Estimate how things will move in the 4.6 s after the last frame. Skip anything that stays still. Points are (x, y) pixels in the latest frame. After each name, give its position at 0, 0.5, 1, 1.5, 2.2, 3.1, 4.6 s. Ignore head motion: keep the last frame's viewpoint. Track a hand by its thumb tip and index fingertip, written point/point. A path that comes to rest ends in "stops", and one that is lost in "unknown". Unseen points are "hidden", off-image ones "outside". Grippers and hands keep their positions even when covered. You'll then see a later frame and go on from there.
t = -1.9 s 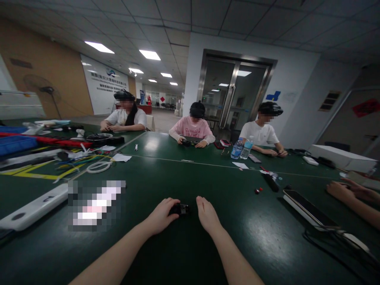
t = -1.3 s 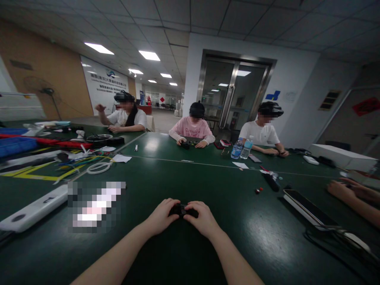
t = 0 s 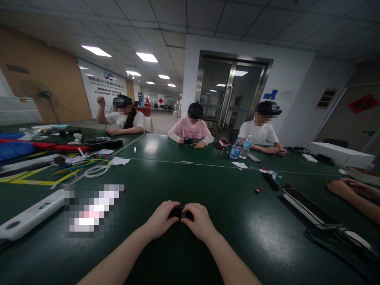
tiny gray metallic component: hidden hidden hidden (187, 209) (203, 199) (210, 194) (191, 208)
right hand: (183, 221)/(183, 215) (183, 219)/(182, 214) (183, 220)/(182, 213) (187, 215)/(186, 210) (204, 203)/(202, 197) (210, 197)/(209, 191) (192, 213)/(191, 207)

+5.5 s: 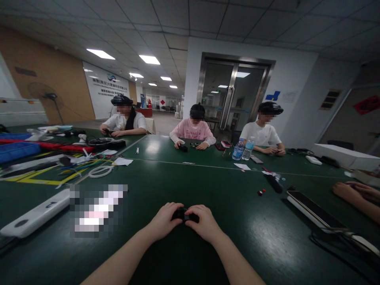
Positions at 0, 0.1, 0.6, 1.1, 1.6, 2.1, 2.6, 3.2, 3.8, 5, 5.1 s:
left hand: (181, 221)/(184, 208) (180, 221)/(184, 207) (182, 217)/(180, 194) (184, 219)/(185, 199) (184, 219)/(185, 203) stops
right hand: (188, 223)/(185, 215) (189, 223)/(186, 212) (191, 217)/(189, 206) (191, 217)/(189, 206) (191, 217)/(189, 206) (190, 219)/(187, 209) (189, 219)/(187, 212) stops

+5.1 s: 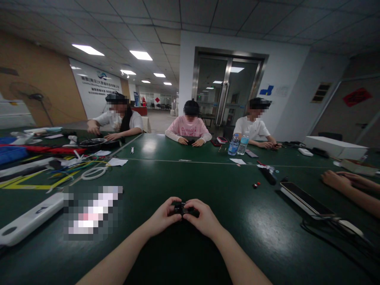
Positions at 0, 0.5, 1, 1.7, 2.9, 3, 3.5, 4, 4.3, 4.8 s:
tiny gray metallic component: hidden hidden hidden hidden (204, 191) (207, 190) (208, 189) (211, 187) (212, 186) (198, 198)
right hand: (186, 216)/(184, 209) (185, 217)/(184, 210) (185, 216)/(184, 209) (186, 215)/(184, 210) (204, 195)/(203, 190) (206, 193)/(206, 188) (216, 188)/(215, 183) (218, 187)/(217, 182) (212, 191)/(212, 185) (199, 202)/(198, 197)

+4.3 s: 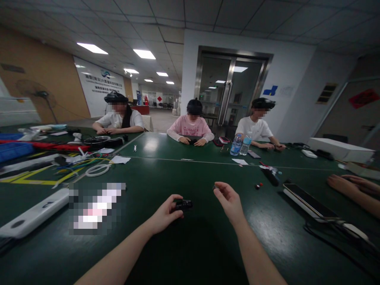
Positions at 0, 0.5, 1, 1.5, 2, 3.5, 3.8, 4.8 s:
tiny gray metallic component: (214, 186) (201, 198) (186, 206) stops
right hand: (214, 190)/(214, 184) (201, 201)/(200, 196) (187, 215)/(186, 209) (189, 214)/(187, 203) (190, 212)/(188, 202) (190, 213)/(188, 199) (190, 213)/(188, 200) (187, 214)/(185, 208)

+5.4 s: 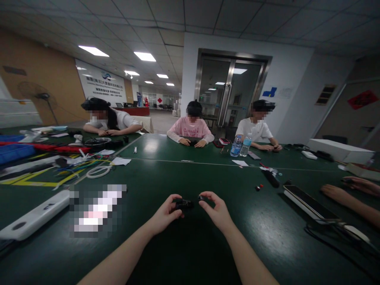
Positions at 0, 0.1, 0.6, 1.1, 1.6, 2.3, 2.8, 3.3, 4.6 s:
tiny gray metallic component: (200, 198) (202, 196) (208, 193) (206, 200) (203, 203) (187, 206) stops
right hand: (201, 202)/(200, 196) (203, 201)/(202, 194) (208, 197)/(207, 189) (207, 203)/(206, 195) (204, 206)/(203, 198) (189, 214)/(188, 207) (190, 217)/(189, 199) (190, 216)/(187, 203) (191, 214)/(190, 199)

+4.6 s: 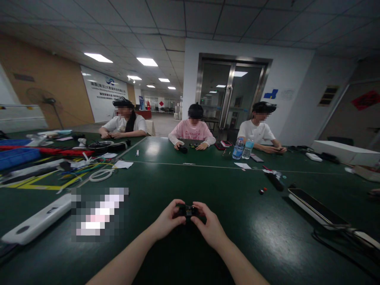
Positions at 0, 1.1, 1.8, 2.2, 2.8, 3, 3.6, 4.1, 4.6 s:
tiny gray metallic component: (189, 212) (189, 212) (189, 212) (188, 212) (189, 212) (188, 214) (189, 214) (199, 206) (212, 201)
right hand: (194, 219)/(192, 203) (193, 219)/(192, 205) (193, 218)/(191, 206) (193, 218)/(192, 205) (193, 220)/(190, 208) (191, 222)/(188, 211) (192, 221)/(189, 215) (201, 210)/(200, 204) (211, 204)/(211, 198)

